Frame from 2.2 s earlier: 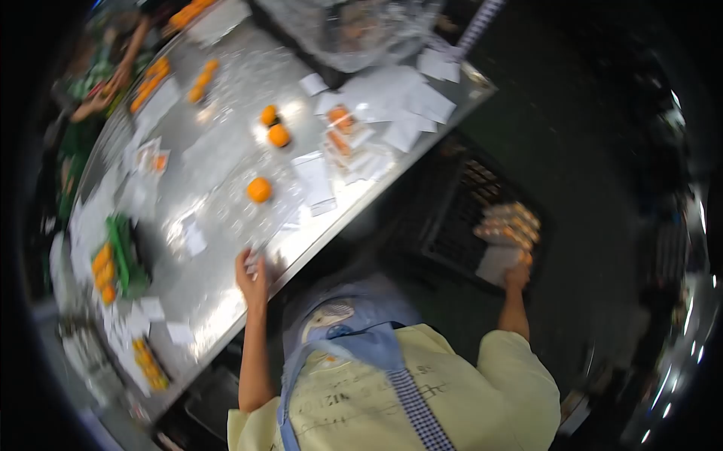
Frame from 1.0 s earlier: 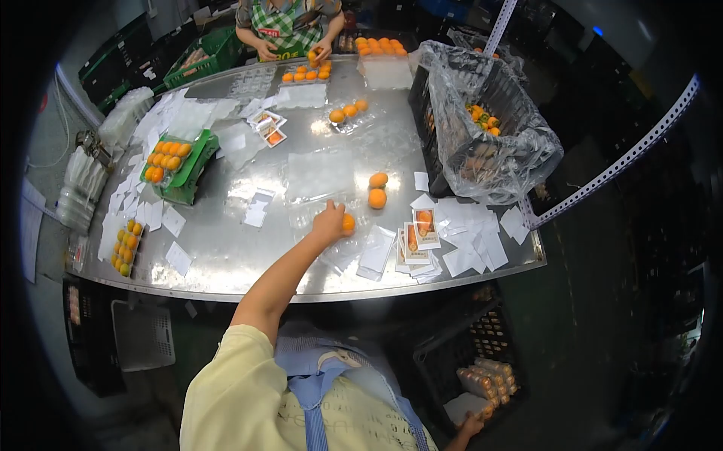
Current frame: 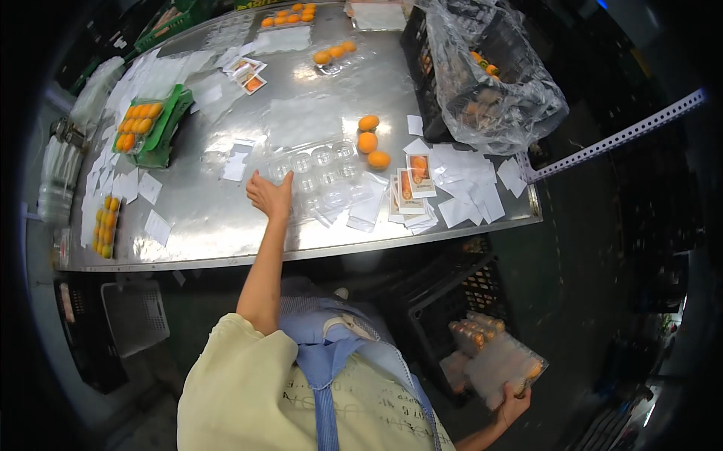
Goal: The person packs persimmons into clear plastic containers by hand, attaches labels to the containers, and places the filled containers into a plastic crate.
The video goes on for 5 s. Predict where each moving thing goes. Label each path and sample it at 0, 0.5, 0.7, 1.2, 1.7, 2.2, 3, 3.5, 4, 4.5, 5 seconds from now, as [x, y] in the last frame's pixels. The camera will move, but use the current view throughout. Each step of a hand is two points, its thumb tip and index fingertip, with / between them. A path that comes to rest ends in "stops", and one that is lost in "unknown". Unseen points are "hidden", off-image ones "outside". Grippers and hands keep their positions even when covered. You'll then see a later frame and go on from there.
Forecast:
empty clear plastic clamshell: [320, 180] [241, 221] [142, 266] [66, 268] [44, 289] hidden [37, 197] [38, 199] [41, 201] [53, 196] [53, 196]
clear clamshell of orange persimmons: [505, 368] [453, 266] [350, 235] [212, 197] [162, 209] [169, 210] [169, 209] [171, 209] [172, 209] [176, 209] [165, 206]
white foam sheet: [503, 368] [451, 266] [348, 235] [212, 197] [162, 209] [169, 210] [169, 209] [171, 209] [172, 209] [176, 209] [165, 206]
left hand: [281, 177]/[255, 173] [223, 220]/[223, 192] [131, 275]/[125, 240] [56, 301]/[51, 288] unknown
right hand: [508, 384]/[519, 378] [472, 296]/[492, 267] [377, 259]/[391, 223] [219, 201]/[230, 192] [169, 208]/[174, 205] [169, 210]/[181, 208] [163, 208]/[178, 210] [164, 207]/[179, 209] [167, 207]/[181, 206] [179, 208]/[188, 212] [175, 201]/[186, 204]

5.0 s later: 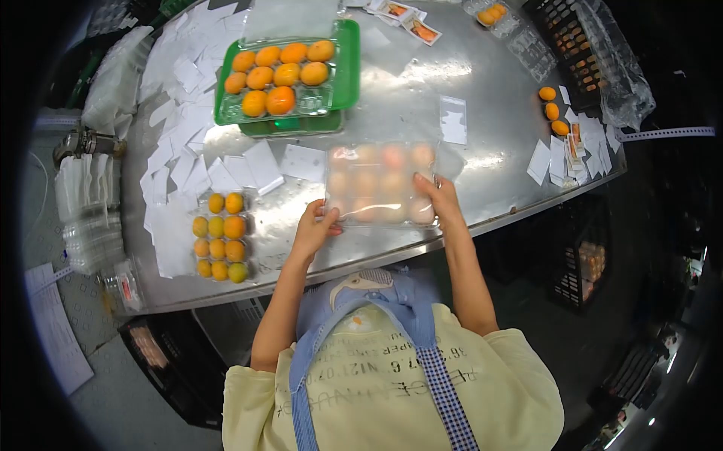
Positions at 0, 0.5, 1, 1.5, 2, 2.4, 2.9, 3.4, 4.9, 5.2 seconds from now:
clear clamshell of orange persimmons: [382, 184] [444, 158] [447, 157] [457, 151] [460, 147] [459, 143] [460, 143] [459, 146] [452, 147] [449, 144]
white foam sheet: [382, 184] [446, 157] [448, 157] [458, 151] [462, 147] [462, 142] [461, 143] [465, 141] [458, 139] [455, 137]
left hand: [338, 209]/[330, 202] [409, 201]/[398, 184] [400, 204]/[393, 187] [427, 166]/[419, 157] [446, 188]/[447, 191] [424, 182]/[423, 176] [427, 180]/[422, 178] [426, 182]/[421, 180] [493, 156]/[495, 166] [499, 151]/[500, 164]
right hand: [419, 176]/[417, 177] [455, 171]/[457, 138] [428, 199]/[410, 191] [490, 163]/[494, 139] [448, 145]/[437, 120] [436, 185]/[418, 173] [434, 189]/[419, 170] [442, 169]/[432, 155] [506, 182]/[503, 178] [500, 183]/[499, 180]

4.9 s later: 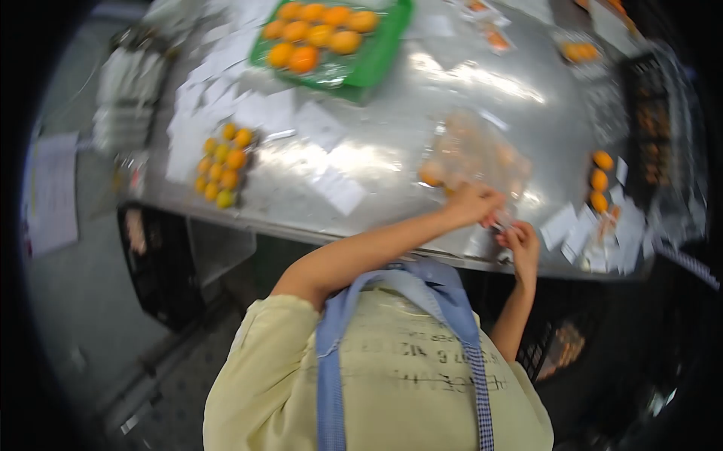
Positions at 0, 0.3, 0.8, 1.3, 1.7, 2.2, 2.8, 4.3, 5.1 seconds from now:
white foam sheet: [479, 161] [477, 158] [474, 173] [477, 161] [492, 105] [498, 100] stops
yellowish persimmon: hidden hidden hidden hidden [476, 139] [476, 138] [416, 140] [198, 135] [195, 139]
left hand: [501, 196]/[499, 208] [508, 194]/[504, 208] [530, 82]/[520, 85] [403, 148]/[404, 142] [372, 183]/[374, 179] [377, 187]/[380, 184] [344, 184]/[346, 179] [185, 184]/[185, 183] [189, 203]/[187, 187]
right hand: [510, 229]/[510, 223] [504, 226]/[506, 223] [523, 216]/[529, 208] [493, 162]/[496, 153] [520, 102]/[522, 99] [475, 147]/[482, 129] [420, 142]/[418, 125] [205, 138]/[199, 127] [245, 128]/[257, 129]

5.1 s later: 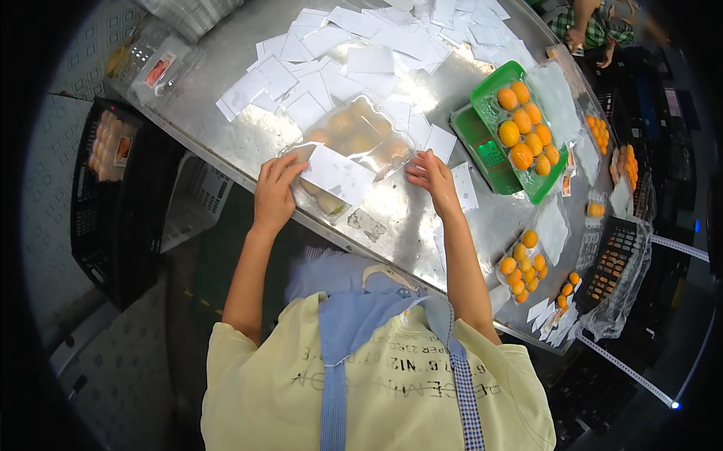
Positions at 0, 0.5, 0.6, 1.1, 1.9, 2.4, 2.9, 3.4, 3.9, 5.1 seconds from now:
yellowish persimmon: [359, 113] [372, 113] [385, 119] [414, 141] [414, 142] [418, 139] [418, 141] [419, 143] stops
clear clamshell of yellow-green persimmons: [348, 156] [354, 151] [356, 153] [373, 153] [368, 151] [367, 150] [367, 150] [368, 151] stops
white label backing paper: [339, 175] [338, 178] [339, 178] [354, 145] hidden hidden hidden hidden hidden hidden
left hand: [284, 182]/[302, 163] [324, 181]/[297, 153] [324, 178]/[300, 146] [348, 147]/[346, 128] [332, 191]/[334, 199] [331, 181]/[334, 184] [331, 180]/[333, 184] [332, 179]/[335, 182] [333, 179]/[336, 181] [316, 143]/[314, 153]
right hand: [428, 154]/[420, 155] [413, 166]/[410, 165] [413, 176]/[411, 175] [409, 203]/[408, 202] [409, 203]/[408, 202] [408, 203]/[406, 202] [407, 203]/[405, 204] [408, 206]/[406, 205] [388, 196]/[382, 196] [428, 181]/[425, 182]

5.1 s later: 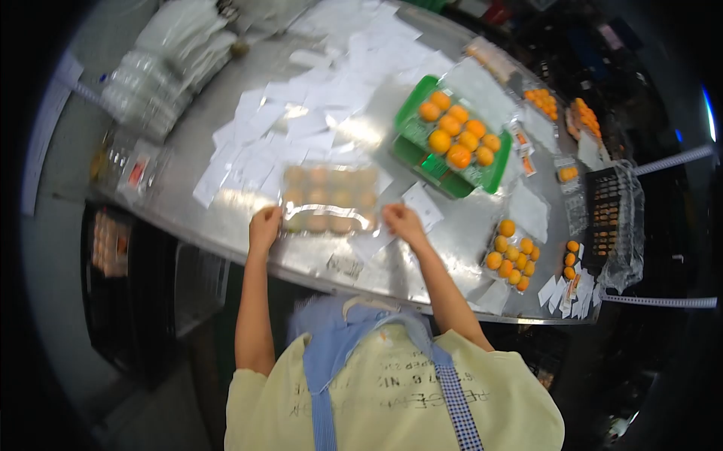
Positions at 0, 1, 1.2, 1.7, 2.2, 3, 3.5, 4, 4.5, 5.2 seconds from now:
yellowish persimmon: [367, 177] [368, 183] [384, 188] hidden hidden hidden hidden hidden hidden hidden
clear clamshell of yellow-green persimmons: [330, 200] [327, 208] [333, 211] [418, 289] [491, 364] [464, 437] outside [560, 415] [591, 322] [592, 300]
black plastic crate: [542, 366] [542, 366] [542, 366] [542, 366] [542, 366] [542, 366] [532, 368] [526, 365] [515, 365] [505, 362]
left hand: [280, 208]/[281, 216] [279, 216]/[280, 216] [277, 224]/[279, 221] [404, 300]/[402, 280] [509, 364]/[505, 348] [539, 377]/[530, 367] [528, 385]/[523, 379] [533, 387]/[528, 381] stops
right hand: [384, 211]/[383, 213] [378, 223]/[379, 225] [395, 234]/[392, 233] [493, 326]/[486, 321] [517, 399]/[518, 383] [475, 447]/[467, 447] outside [560, 426]/[558, 425] [599, 338]/[599, 332] [601, 312]/[608, 306]

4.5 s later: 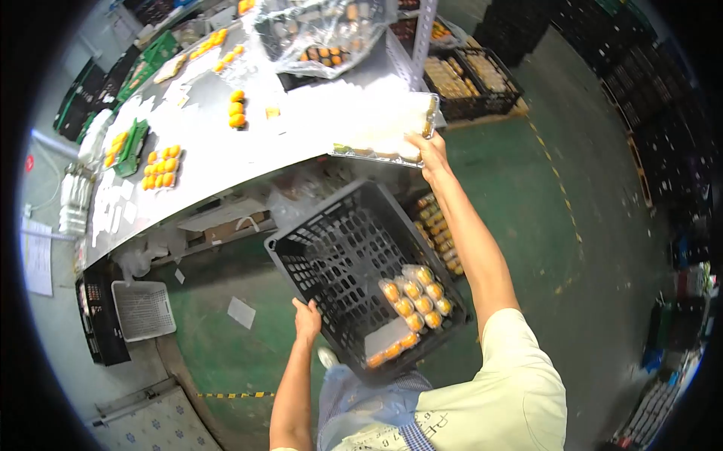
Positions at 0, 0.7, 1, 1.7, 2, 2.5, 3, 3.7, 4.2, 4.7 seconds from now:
clear clamshell of yellow-green persimmons: [384, 127] [350, 103] stops
black plastic crate: [367, 280] [363, 279] [350, 284] [260, 261] stops
left hand: [312, 300]/[297, 298] [310, 301]/[296, 300] [311, 301]/[299, 300] [209, 344]/[211, 342] [184, 315]/[185, 313] [133, 268]/[137, 266] [111, 226]/[114, 225] [118, 213]/[121, 211] [122, 214]/[125, 213] [123, 218]/[126, 216]
right hand: [408, 134]/[412, 126] [366, 96]/[375, 79] [319, 213]/[314, 206] [212, 334]/[210, 330] [182, 284]/[180, 282] [142, 198]/[142, 196] [140, 194]/[139, 188] [142, 191]/[140, 190] [136, 194]/[137, 184] [143, 192]/[146, 182]

